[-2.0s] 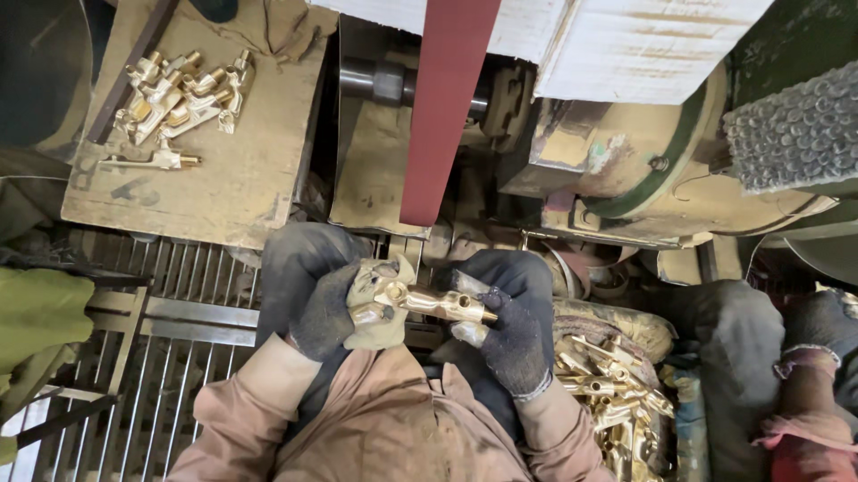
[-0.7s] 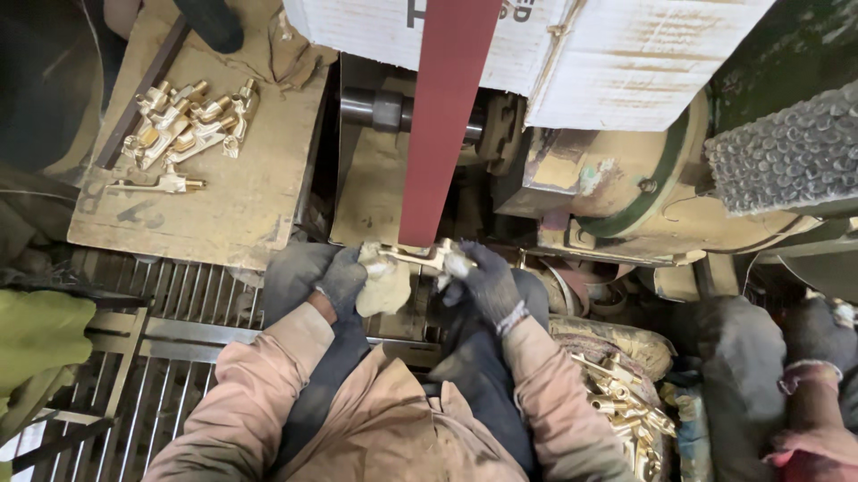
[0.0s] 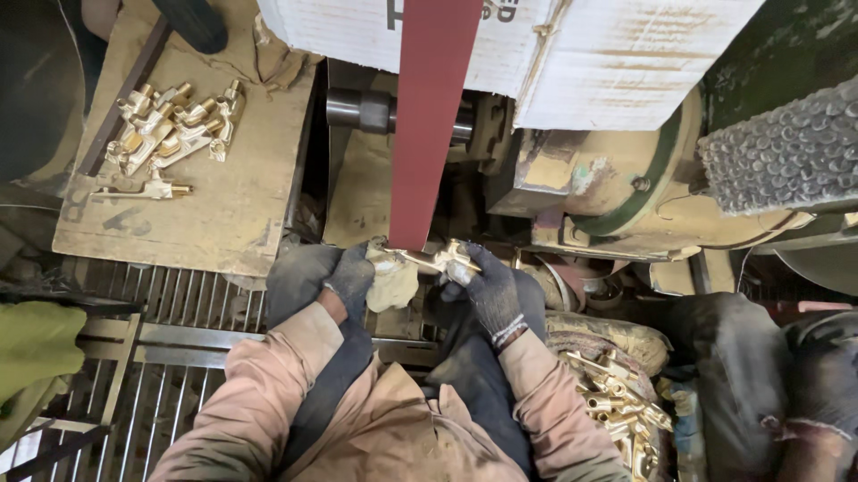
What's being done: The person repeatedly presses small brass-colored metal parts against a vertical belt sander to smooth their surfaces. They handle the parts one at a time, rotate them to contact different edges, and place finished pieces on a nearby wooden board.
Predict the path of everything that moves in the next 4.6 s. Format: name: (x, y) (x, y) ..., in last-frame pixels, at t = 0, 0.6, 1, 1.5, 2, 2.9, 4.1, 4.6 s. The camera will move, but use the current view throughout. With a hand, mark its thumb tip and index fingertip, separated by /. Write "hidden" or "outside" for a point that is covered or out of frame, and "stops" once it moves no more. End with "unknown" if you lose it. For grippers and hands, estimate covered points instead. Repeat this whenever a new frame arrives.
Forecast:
brass tap body: (432, 262) (415, 254) (409, 249) (414, 309) (537, 357) (588, 464) hidden hidden
beige rag: (391, 283) (375, 282) (377, 282) (369, 306) (371, 292) (347, 296) (197, 283) (263, 301)
left hand: (400, 253)/(403, 244) (384, 259)/(385, 246) (381, 258)/(384, 245) (380, 283)/(389, 261) (369, 292)/(377, 257) (348, 290)/(358, 269) (250, 285)/(238, 256) (286, 311)/(253, 273)
right hand: (454, 265)/(453, 250) (439, 258)/(438, 238) (440, 247)/(434, 248) (433, 354)/(428, 315) (547, 402)/(539, 373) outside/(612, 465) (564, 403)/(567, 388) (471, 314)/(471, 298)

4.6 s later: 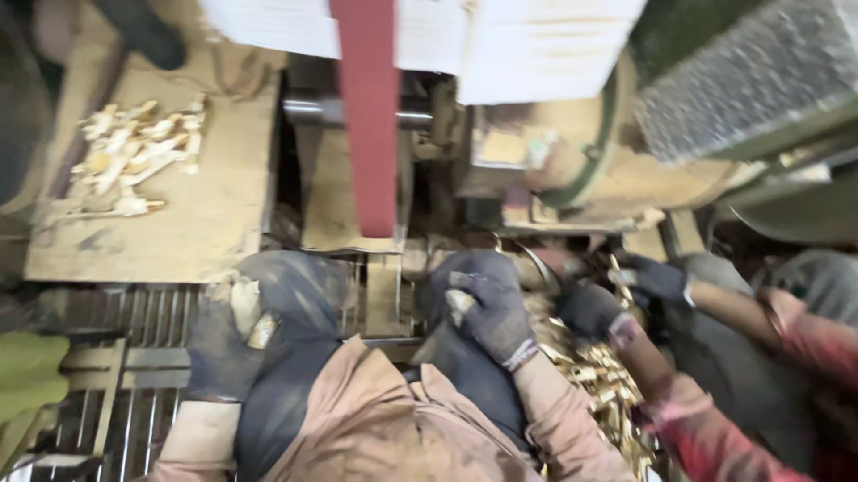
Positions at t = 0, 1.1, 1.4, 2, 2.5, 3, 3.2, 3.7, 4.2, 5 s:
brass tap body: (193, 135) (197, 132) (224, 186) (211, 216) (199, 243) (308, 294) (367, 307) (397, 338) (405, 286) (396, 243)
beige rag: (244, 305) (225, 180) (244, 238) (204, 243) (165, 247) (283, 315) (344, 323) (361, 323) (352, 304) (365, 283)
left hand: (269, 314)/(232, 277) (244, 176)/(220, 158) (252, 238)/(241, 218) (239, 220)/(222, 202) (177, 226)/(160, 215) (276, 303)/(272, 274) (344, 311)/(338, 289) (373, 344)/(369, 297) (376, 308)/(369, 272) (386, 266)/(387, 244)
right hand: (451, 298)/(449, 282) (471, 291)/(471, 275) (469, 289)/(468, 270) (472, 284)/(470, 268) (471, 277)/(472, 263) (364, 367)/(366, 307) (374, 354)/(371, 309) (436, 347)/(422, 333) (426, 299)/(429, 261) (408, 239)/(416, 201)

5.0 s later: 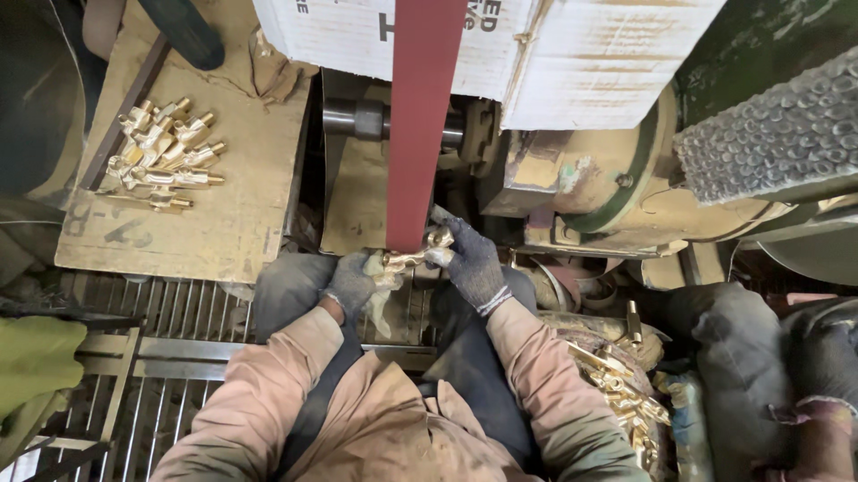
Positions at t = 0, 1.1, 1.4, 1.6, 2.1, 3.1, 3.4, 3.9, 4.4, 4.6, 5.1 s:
brass tap body: (417, 254) (403, 263) (402, 261) (406, 291) (445, 326) (390, 275) (384, 251) stops
beige rag: (382, 292) (382, 295) (375, 298) (359, 321) (277, 313) (359, 294) (359, 274) (368, 272) stops
left hand: (404, 276)/(406, 254) (397, 270)/(407, 266) (388, 273)/(400, 263) (377, 308)/(378, 285) (307, 333)/(256, 284) (367, 287)/(370, 249) (370, 245)/(371, 219) (373, 240)/(380, 240) (368, 251)/(374, 239) (368, 249)/(375, 240) (363, 244)/(375, 242)
right hand: (429, 252)/(439, 214) (421, 216)/(415, 225) (423, 225)/(419, 232) (443, 270)/(439, 258) (470, 344)/(479, 298) (437, 296)/(434, 264) (425, 265)/(421, 244) (427, 247)/(420, 254) (428, 260)/(421, 249) (426, 256)/(419, 252) (425, 266)/(420, 250)

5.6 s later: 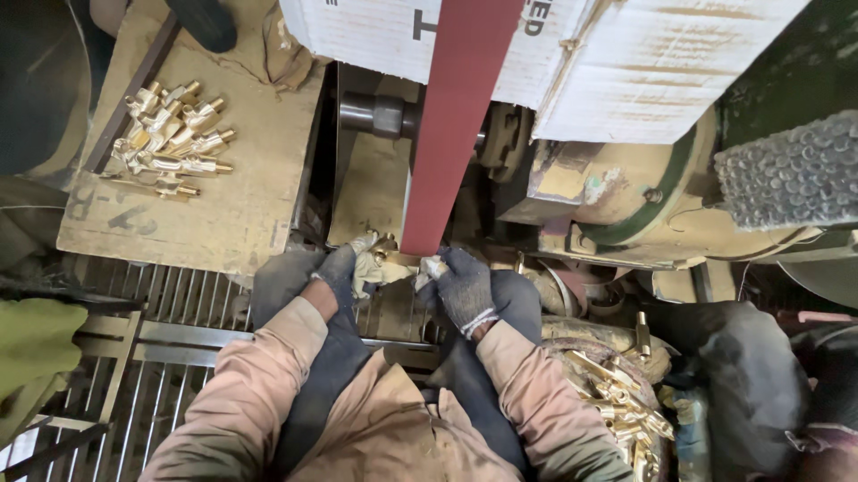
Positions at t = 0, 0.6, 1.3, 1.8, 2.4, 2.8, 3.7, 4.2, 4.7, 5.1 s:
brass tap body: (393, 254) (423, 325) (432, 375) (431, 287) (427, 256) (421, 258) (414, 259) (416, 259) (423, 259) (440, 313)
beige rag: (377, 272) (389, 352) (379, 351) (373, 298) (374, 280) (381, 282) (378, 278) (380, 282) (384, 285) (381, 320)
left hand: (380, 226)/(393, 247) (400, 343)/(402, 306) (396, 347)/(407, 321) (382, 284)/(390, 260) (382, 247)/(388, 232) (382, 251)/(390, 244) (378, 248)/(387, 238) (377, 251)/(388, 238) (389, 253)/(396, 246) (390, 306)/(403, 286)
right hand: (428, 263)/(424, 263) (462, 338)/(439, 307) (442, 366)/(425, 349) (445, 314)/(460, 278) (445, 254)/(443, 247) (446, 238)/(441, 243) (443, 243)/(437, 251) (448, 248)/(442, 251) (456, 243)/(449, 254) (474, 321)/(464, 312)

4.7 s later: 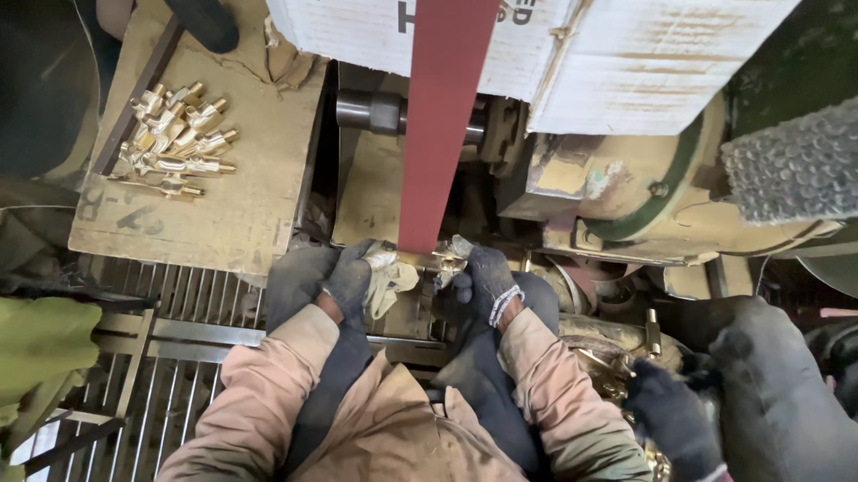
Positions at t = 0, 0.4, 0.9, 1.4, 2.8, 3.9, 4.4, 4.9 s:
brass tap body: (426, 257) (443, 311) (458, 284) (449, 259) (451, 266) (430, 254) (422, 258) (428, 332)
beige rag: (387, 283) (384, 319) (408, 293) (413, 284) (397, 283) (383, 282) (379, 284) (388, 316)
left hand: (392, 250)/(399, 243) (393, 304)/(406, 284) (418, 270)/(427, 262) (423, 249)/(429, 254) (403, 266)/(411, 240) (385, 252)/(392, 249) (383, 252)/(389, 248) (390, 307)/(412, 281)
right hand: (459, 240)/(452, 252) (475, 320)/(466, 310) (482, 296)/(481, 283) (454, 265)/(465, 263) (467, 275)/(467, 256) (449, 251)/(444, 244) (444, 258)/(442, 265) (446, 379)/(435, 336)

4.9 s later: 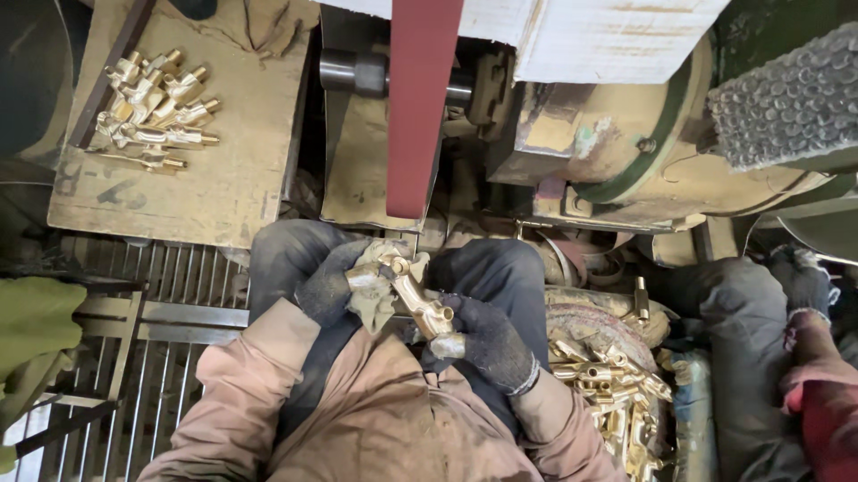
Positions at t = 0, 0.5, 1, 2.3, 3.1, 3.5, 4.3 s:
brass tap body: (420, 300) (504, 307) (642, 460) hidden hidden hidden hidden
brass tap body: (146, 161) (146, 161) (146, 161) (146, 161) (139, 161) (183, 214) (379, 330)
beige rag: (379, 285) (364, 278) (341, 273) (240, 280) (165, 152) (182, 216) (344, 353)
left hand: (381, 276)/(403, 251) (358, 260)/(370, 245) (336, 265)/(347, 238) (263, 284)/(233, 250) (204, 149)/(143, 135) (202, 199)/(172, 174) (353, 327)/(379, 307)
right hand: (438, 345)/(426, 305) (509, 363)/(513, 327) (634, 470)/(647, 453) (472, 288)/(477, 260) (485, 283)/(490, 260) (482, 282)/(487, 261) (443, 316)/(420, 294)

